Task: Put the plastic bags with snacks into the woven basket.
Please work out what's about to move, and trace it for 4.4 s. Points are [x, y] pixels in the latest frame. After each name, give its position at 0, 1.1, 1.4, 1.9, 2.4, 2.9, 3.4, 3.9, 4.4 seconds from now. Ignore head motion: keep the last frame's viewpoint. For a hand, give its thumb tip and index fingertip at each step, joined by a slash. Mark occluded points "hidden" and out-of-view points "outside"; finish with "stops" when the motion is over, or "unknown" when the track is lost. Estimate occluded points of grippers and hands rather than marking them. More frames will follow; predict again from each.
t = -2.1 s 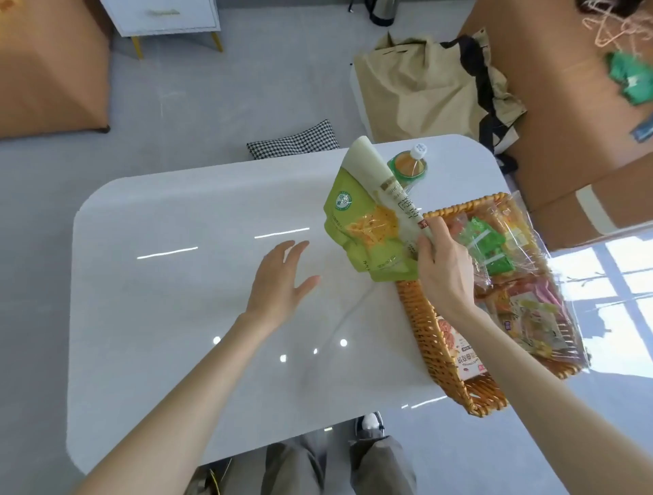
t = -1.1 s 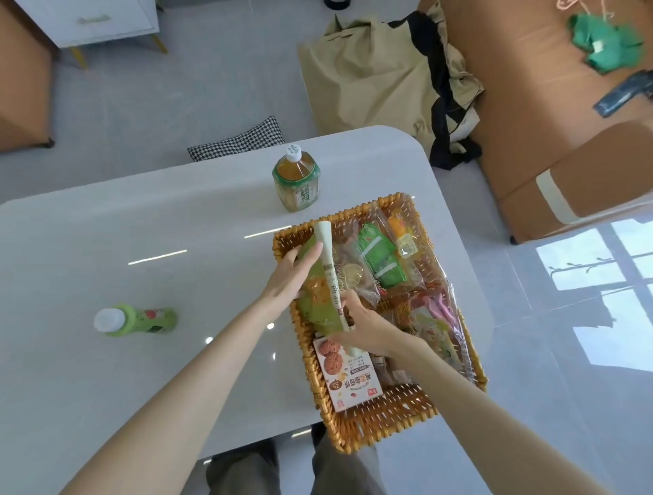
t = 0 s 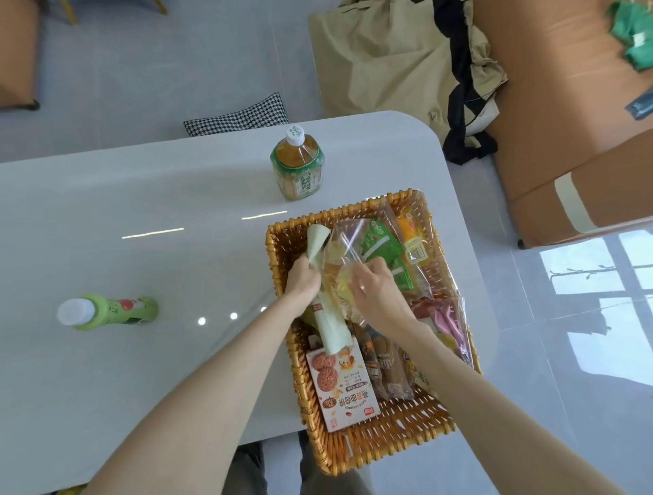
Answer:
green and white snack bag: [323, 291] [370, 246] stops
woven basket: [371, 327] [370, 329] [366, 329] [390, 311] [424, 292] [424, 286] stops
small light green bottle: [109, 311] [109, 311] [109, 311] [109, 311] [109, 311] [109, 311] [109, 311] [118, 291] [191, 194]
clear bag of pale yellow snacks: [343, 267] [401, 245] stops
left hand: [309, 265]/[314, 258] [298, 302]/[277, 274] [306, 342]/[278, 294] [325, 329]/[296, 276] [355, 300]/[333, 262] [248, 338]/[230, 307] [82, 328]/[41, 304] [92, 289]/[81, 273] [173, 179]/[165, 163]
right hand: [358, 273]/[356, 278] [422, 297]/[428, 280] [437, 323]/[449, 284] [463, 302]/[473, 259] [494, 285]/[509, 244] [370, 281]/[356, 254] [173, 283]/[169, 265] [208, 200]/[204, 180] [294, 139]/[292, 126]

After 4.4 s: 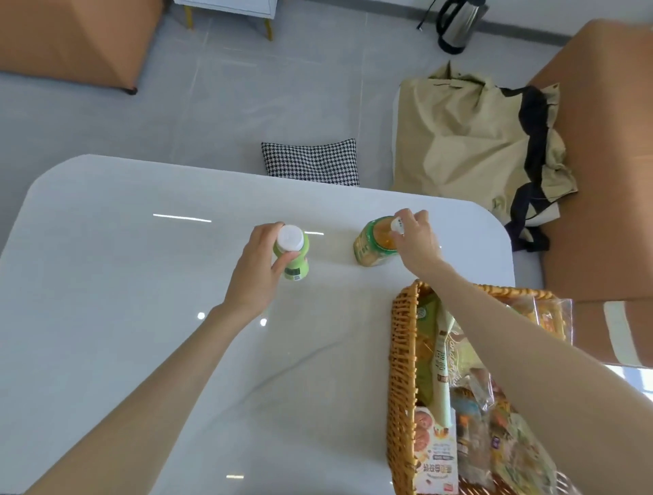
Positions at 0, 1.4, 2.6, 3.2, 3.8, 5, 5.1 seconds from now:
green and white snack bag: [436, 359] [436, 359] [460, 371] [443, 357] [469, 369] stops
small light green bottle: [293, 253] [461, 229] stops
tea bottle with green label: [379, 241] [486, 230] [490, 233] stops
clear bag of pale yellow snacks: [466, 357] [466, 357] [466, 357] [475, 340] [489, 382] [505, 381] [505, 381]
clear bag of orange snacks: [541, 318] [541, 318] [541, 318] [541, 318] [541, 318] [533, 339] [542, 345]
left hand: [293, 248]/[288, 229] [477, 228]/[473, 210] [451, 391]/[478, 369] [439, 348]/[449, 352] [482, 376]/[504, 352] [481, 371]/[523, 368] [486, 368]/[519, 362]
right hand: [399, 228]/[398, 213] [530, 221]/[527, 206] [475, 452]/[475, 434] [468, 376]/[476, 342] [529, 376]/[540, 368] [551, 380]/[548, 367] [568, 385]/[571, 372]

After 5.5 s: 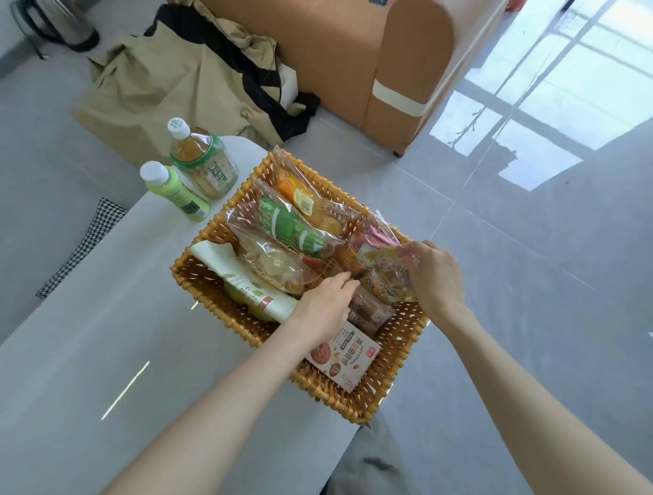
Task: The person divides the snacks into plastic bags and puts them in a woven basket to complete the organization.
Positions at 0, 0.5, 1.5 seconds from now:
woven basket: [304, 281] [304, 281] [316, 293]
left hand: [348, 303]/[358, 269] [363, 303]/[340, 268] [291, 337]/[308, 311]
right hand: [406, 255]/[399, 249] [409, 259]/[397, 243] [387, 356]/[399, 310]

